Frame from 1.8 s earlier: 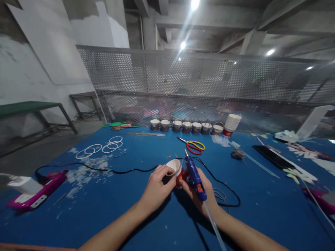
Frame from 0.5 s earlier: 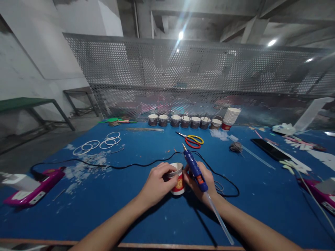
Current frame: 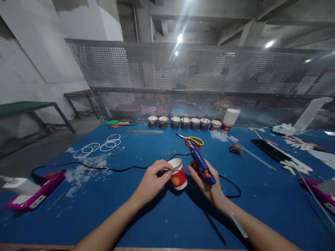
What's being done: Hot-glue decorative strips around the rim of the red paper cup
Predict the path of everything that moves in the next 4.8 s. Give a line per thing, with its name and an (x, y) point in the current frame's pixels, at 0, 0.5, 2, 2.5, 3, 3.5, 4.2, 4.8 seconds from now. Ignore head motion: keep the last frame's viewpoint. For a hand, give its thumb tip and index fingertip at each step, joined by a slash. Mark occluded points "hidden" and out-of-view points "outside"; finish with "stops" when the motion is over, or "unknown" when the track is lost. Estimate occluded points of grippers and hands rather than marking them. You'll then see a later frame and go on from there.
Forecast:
red paper cup: (177, 174) (180, 177) (165, 163) (165, 158) (157, 153) (158, 154) stops
blue hot glue gun: (201, 165) (194, 173) (194, 144) (183, 154) (171, 165) (170, 165) (171, 166) (169, 168)
length of grey twine: (221, 188) (220, 188) hidden hidden (208, 189) stops
left hand: (171, 172)/(174, 175) (177, 178)/(179, 180) (159, 161)/(162, 160) (160, 154)/(162, 153) (154, 155)/(155, 155) stops
right hand: (189, 168)/(192, 170) (184, 177)/(187, 176) (187, 149)/(192, 153) (176, 156)/(177, 159) (166, 168)/(168, 173) (164, 168)/(164, 173) (164, 168)/(167, 175) (163, 170)/(166, 177)

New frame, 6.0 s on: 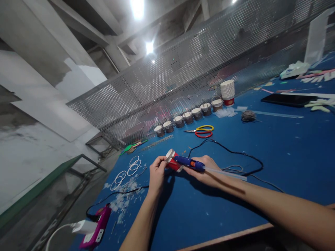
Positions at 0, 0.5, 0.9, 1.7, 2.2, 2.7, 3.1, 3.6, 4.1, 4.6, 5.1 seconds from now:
red paper cup: (174, 160) (174, 162) (174, 163) (185, 174) (185, 173) (184, 172) (184, 173) (185, 168) (185, 168) (184, 169) (187, 171)
blue hot glue gun: (190, 163) (191, 163) (194, 154) (192, 156) (192, 155) (191, 156) (192, 154) (195, 152) (194, 155) (192, 157) (192, 158)
left hand: (167, 162)/(169, 163) (166, 163)/(168, 163) (165, 164)/(167, 164) (178, 166)/(182, 167) (179, 167)/(181, 168) (176, 165)/(179, 169) (177, 165)/(180, 167) (176, 165)/(179, 167) (180, 166)/(182, 166) (180, 167)/(181, 169) (183, 169)/(184, 171)
right hand: (184, 167)/(191, 172) (185, 166)/(193, 173) (188, 159)/(197, 166) (188, 164)/(191, 164) (188, 164)/(192, 164) (187, 164)/(192, 164) (187, 162)/(191, 162) (188, 159)/(191, 159) (189, 163)/(190, 161) (187, 166)/(189, 164) (189, 168)/(190, 163)

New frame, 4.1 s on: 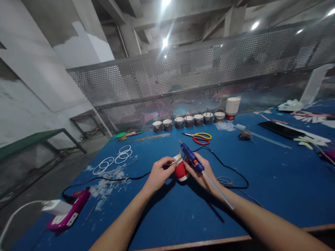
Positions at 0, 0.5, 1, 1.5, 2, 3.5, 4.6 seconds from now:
red paper cup: (181, 168) (179, 169) (181, 172) (177, 165) (170, 157) (170, 160) (169, 163)
blue hot glue gun: (192, 158) (189, 160) (189, 160) (197, 153) (189, 163) stops
length of grey twine: (225, 181) (225, 181) (226, 181) (226, 181) (224, 183) (183, 174) (182, 174)
left hand: (176, 165)/(178, 165) (175, 166)/(176, 168) (179, 169)/(179, 171) (172, 163)/(174, 166) (168, 159)/(170, 159) (165, 162)/(169, 159) (162, 162)/(167, 160)
right hand: (185, 164)/(187, 163) (183, 167)/(185, 165) (184, 169)/(186, 165) (188, 158)/(190, 160) (183, 168)/(189, 174) (183, 168)/(190, 175) (184, 167)/(193, 174)

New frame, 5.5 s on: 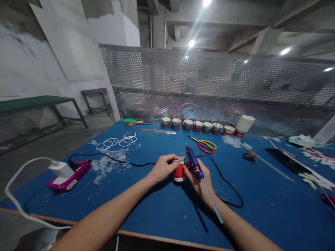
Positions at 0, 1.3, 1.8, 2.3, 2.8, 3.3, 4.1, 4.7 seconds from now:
red paper cup: (179, 170) (181, 168) (182, 165) (175, 155) (174, 156) stops
blue hot glue gun: (194, 162) (200, 159) (203, 160) (195, 165) (192, 167) (193, 169) (196, 166) (194, 168)
left hand: (178, 164)/(182, 165) (177, 164)/(181, 168) (177, 161)/(181, 162) (171, 154)/(173, 156) (172, 155)/(174, 157) (169, 156)/(172, 157) stops
right hand: (185, 167)/(187, 167) (189, 163)/(192, 166) (193, 161)/(194, 164) (187, 168)/(193, 178) (185, 169)/(190, 178) (185, 170)/(191, 178) (188, 167)/(194, 177) (186, 170)/(192, 179)

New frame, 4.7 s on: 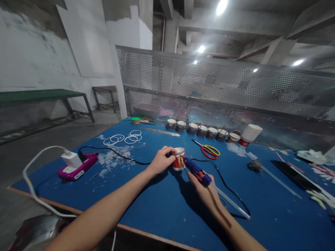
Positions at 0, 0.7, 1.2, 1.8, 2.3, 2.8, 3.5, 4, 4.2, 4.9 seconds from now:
red paper cup: (178, 159) (178, 159) (182, 167) (183, 173) (183, 173) (183, 172) (183, 173) (186, 171) (186, 174) (185, 165)
blue hot glue gun: (197, 172) (199, 171) (204, 167) (203, 166) (203, 166) (203, 166) (203, 165) (205, 164) (204, 164) (207, 165)
left hand: (172, 157)/(177, 157) (172, 157)/(177, 156) (177, 161)/(181, 162) (183, 165)/(185, 169) (183, 166)/(184, 169) (182, 167)/(183, 169) (182, 162)/(183, 166) (180, 164)/(182, 167) (179, 167)/(182, 168) (180, 162)/(181, 163)
right hand: (189, 172)/(194, 182) (190, 171)/(196, 182) (191, 169)/(193, 167) (190, 168)/(194, 171) (191, 167)/(195, 170) (192, 166)/(195, 169) (192, 166)/(195, 170) (193, 166)/(196, 168) (193, 165)/(195, 168) (196, 165)/(196, 169)

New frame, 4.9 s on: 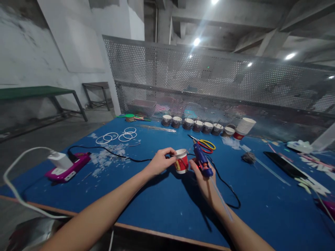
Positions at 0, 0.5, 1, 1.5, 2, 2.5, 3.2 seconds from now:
red paper cup: (181, 161) (175, 153) stops
blue hot glue gun: (203, 160) (193, 164) (191, 166) (194, 164) (196, 163) (196, 163) (194, 165)
length of grey twine: (219, 195) (218, 196) (219, 198) (188, 175) (188, 173) (188, 172) (186, 171)
left hand: (176, 158)/(176, 159) (174, 153)/(173, 154) (173, 153)/(173, 154) (172, 153)/(172, 154) stops
right hand: (191, 160)/(192, 164) (185, 166)/(189, 175) (183, 168)/(187, 174) (185, 167)/(191, 176) (187, 165)/(193, 176) (187, 164)/(194, 176) (185, 166)/(193, 178)

